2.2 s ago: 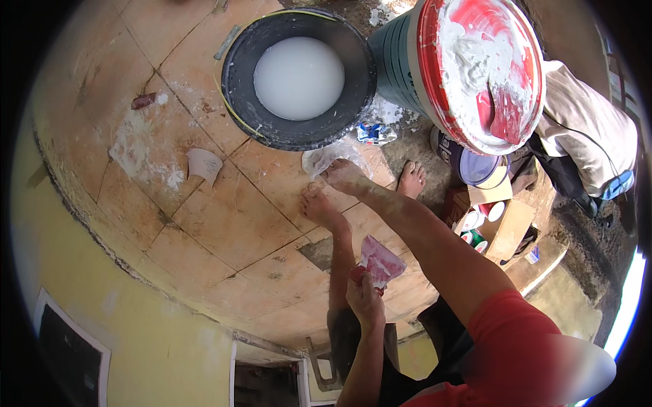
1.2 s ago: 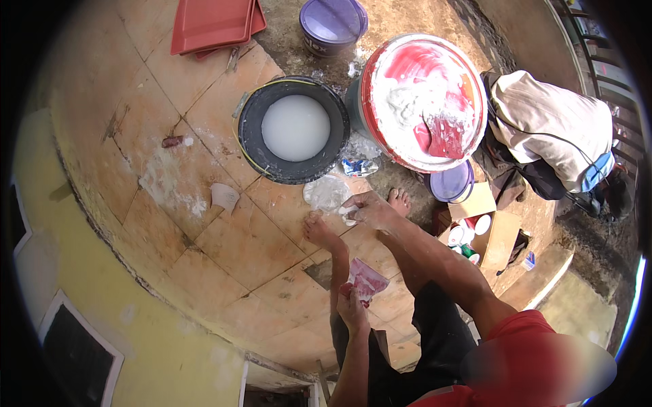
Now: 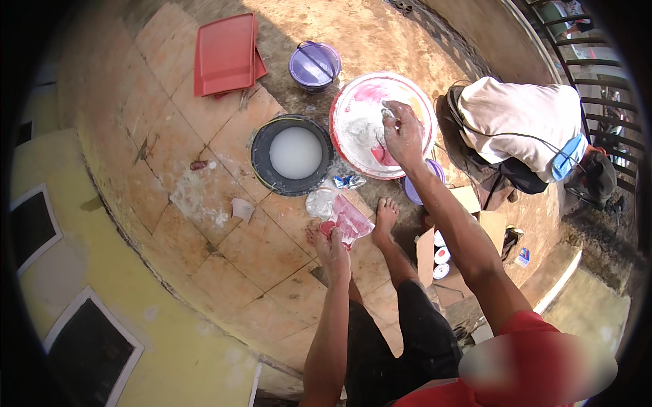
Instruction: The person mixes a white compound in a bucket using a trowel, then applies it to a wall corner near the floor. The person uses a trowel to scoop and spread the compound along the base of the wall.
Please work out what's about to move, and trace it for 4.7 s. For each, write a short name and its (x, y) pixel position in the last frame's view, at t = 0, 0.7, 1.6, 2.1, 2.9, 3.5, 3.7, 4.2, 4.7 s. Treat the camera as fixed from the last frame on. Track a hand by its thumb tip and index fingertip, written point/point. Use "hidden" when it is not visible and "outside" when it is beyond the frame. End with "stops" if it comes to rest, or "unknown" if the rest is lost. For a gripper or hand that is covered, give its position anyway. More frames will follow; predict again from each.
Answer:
red plastic putty scraper: (347, 222) (353, 194) (348, 170) (351, 178) (355, 174) (368, 159) (367, 164) (363, 175) (356, 179)
red plastic putty scraper: (387, 156) (387, 156) (394, 151) (389, 152) (383, 149) (386, 154) (382, 151) (406, 137) (389, 138)
left hand: (337, 228)/(340, 224) (340, 199)/(343, 197) (335, 169)/(337, 169) (339, 179)/(342, 178) (345, 177)/(343, 176) (374, 165)/(365, 161) (370, 166)/(362, 164) (356, 173)/(353, 174) (348, 180)/(346, 182)
right hand: (387, 123)/(384, 106) (409, 146)/(417, 140) (405, 160)/(422, 158) (397, 155)/(410, 154) (389, 148)/(400, 157) (392, 160)/(398, 164) (385, 158)/(390, 165) (410, 136)/(417, 129) (394, 139)/(396, 136)

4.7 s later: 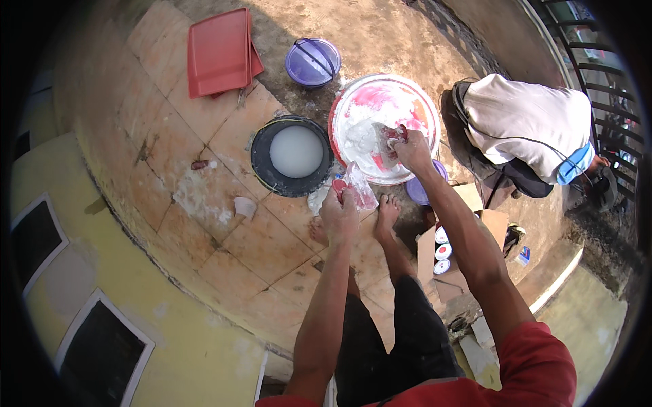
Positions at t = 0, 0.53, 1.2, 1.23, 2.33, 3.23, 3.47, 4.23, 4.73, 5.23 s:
red plastic putty scraper: (356, 188) (351, 194) (346, 206) (346, 206) (351, 206) (349, 210) (352, 208) (330, 203) (349, 155) (354, 144)
red plastic putty scraper: (389, 140) (356, 102) (371, 137) (376, 138) (388, 143) (372, 145) (376, 138) (427, 142) (419, 145) (418, 145)
left hand: (347, 190)/(345, 190) (344, 194)/(343, 193) (336, 208)/(336, 206) (336, 207)/(336, 205) (340, 207)/(340, 208) (337, 211)/(338, 211) (338, 209)/(339, 209) (318, 205)/(319, 204) (345, 156)/(342, 155) (353, 143)/(348, 144)
right hand: (395, 143)/(397, 139) (362, 104)/(361, 97) (383, 150)/(379, 146) (389, 150)/(384, 145) (401, 155)/(396, 146) (387, 152)/(380, 140) (386, 146)/(378, 134) (430, 138)/(430, 139) (420, 140)/(421, 143) (418, 142)/(418, 146)

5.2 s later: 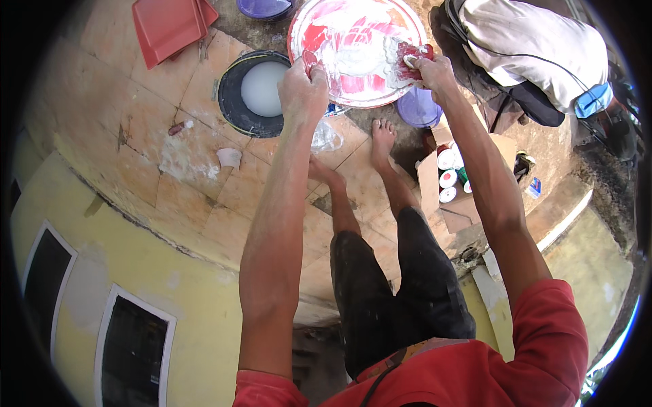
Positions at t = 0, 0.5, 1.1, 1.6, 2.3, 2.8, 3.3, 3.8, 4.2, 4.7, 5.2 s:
red plastic putty scraper: (322, 67) (339, 61) (344, 65) (346, 82) (337, 95) (345, 100) (343, 99) (344, 112) (350, 130) (334, 147) (364, 190)
red plastic putty scraper: (405, 62) (395, 67) (377, 69) (374, 69) (393, 101) (416, 94) (442, 75) (439, 98) (426, 139) (436, 138) (440, 112)
left hand: (319, 66)/(315, 69) (334, 66)/(326, 65) (338, 65)/(332, 68) (329, 70)/(331, 61) (325, 78)/(331, 60) (319, 85)/(328, 66) (316, 89)/(322, 72) (319, 105)/(321, 86) (323, 115)/(330, 92) (290, 131)/(306, 91) (333, 176)/(350, 116)
right hand: (405, 58)/(406, 63) (394, 64)/(394, 68) (377, 68)/(378, 71) (403, 84)/(388, 62) (406, 140)/(400, 124) (427, 124)/(425, 105) (462, 69)/(451, 54) (447, 124)/(449, 107) (444, 169)/(443, 151) (447, 161)/(457, 150) (468, 100)/(426, 50)

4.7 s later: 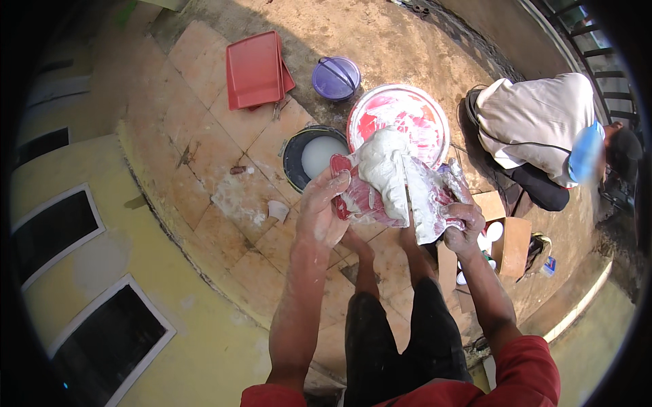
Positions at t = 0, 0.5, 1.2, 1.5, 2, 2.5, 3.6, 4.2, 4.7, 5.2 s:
red plastic putty scraper: (365, 191) (376, 205) (316, 279) outside outside outside outside outside outside (388, 404)
red plastic putty scraper: (434, 198) (424, 171) (473, 200) (419, 264) (312, 390) outside outside outside outside (385, 402)
left hand: (342, 176)/(354, 157) (361, 190)/(374, 168) (274, 289)/(283, 247) outside outside outside outside outside outside (392, 404)/(389, 404)
right hand: (441, 215)/(448, 207) (436, 162)/(420, 137) (483, 203)/(474, 185) (438, 270)/(412, 244) (318, 402)/(306, 381) outside outside outside outside (384, 403)/(383, 402)

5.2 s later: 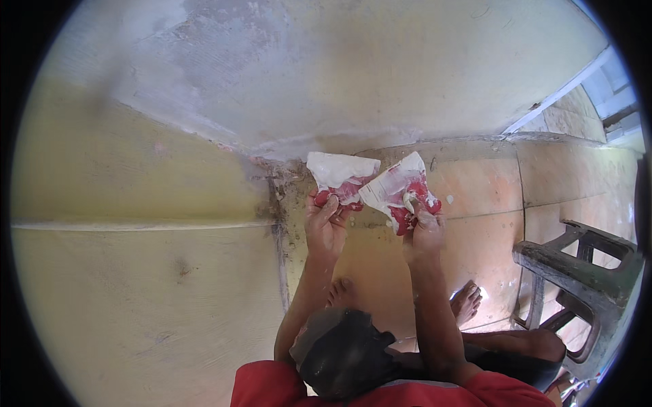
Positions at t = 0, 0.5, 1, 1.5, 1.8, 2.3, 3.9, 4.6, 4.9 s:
red plastic putty scraper: (341, 180) (356, 200) (353, 198) (342, 200) (340, 201) (308, 230) (315, 220) (305, 227) (310, 221)
red plastic putty scraper: (401, 192) (402, 196) (392, 193) (389, 190) (384, 189) (318, 175) (289, 176) (274, 171) (272, 158)
left hand: (334, 199)/(326, 183) (349, 215)/(343, 202) (342, 213)/(337, 201) (341, 215)/(336, 202) (338, 215)/(331, 201) (305, 243)/(299, 231) (313, 232)/(306, 224) (305, 238)/(298, 228) (309, 234)/(302, 225)
right hand: (414, 195)/(415, 187) (413, 202)/(406, 194) (401, 198)/(397, 189) (399, 197)/(395, 185) (395, 194)/(391, 182) (338, 176)/(328, 169) (291, 154)/(285, 159) (281, 160)/(275, 160) (280, 141)/(270, 142)

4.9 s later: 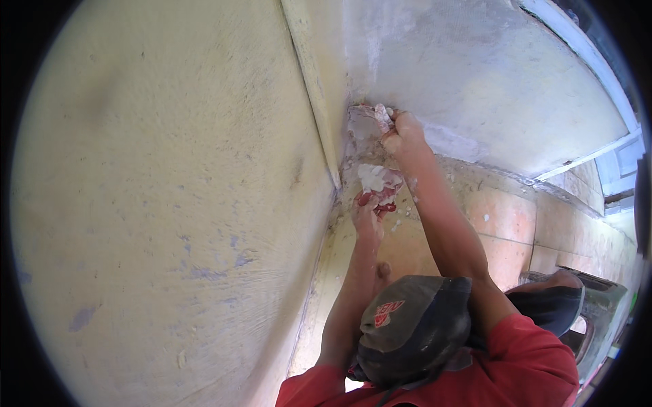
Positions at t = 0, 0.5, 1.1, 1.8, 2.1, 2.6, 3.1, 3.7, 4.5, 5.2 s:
red plastic putty scraper: (379, 187) (370, 200) (374, 196) (389, 194) (379, 197) (370, 186) (373, 182) (373, 187) (371, 195) (374, 195)
red plastic putty scraper: (379, 119) (363, 142) (398, 110) (382, 129) (374, 116) (438, 130) (409, 198) (408, 191) (387, 121) (380, 142)
left hand: (375, 197)/(368, 189) (368, 210)/(362, 201) (369, 207)/(363, 198) (385, 203)/(378, 194) (374, 207)/(367, 198) (365, 200)/(356, 188) (370, 199)/(358, 185) (374, 208)/(362, 191) (372, 210)/(361, 195) (371, 211)/(361, 196)
right hand: (392, 110)/(385, 106) (377, 132)/(372, 131) (413, 104)/(403, 100) (392, 120)/(389, 119) (386, 111)/(380, 107) (463, 149)/(454, 135) (429, 205)/(424, 194) (421, 206)/(419, 188) (408, 112)/(399, 110) (389, 127)/(384, 124)

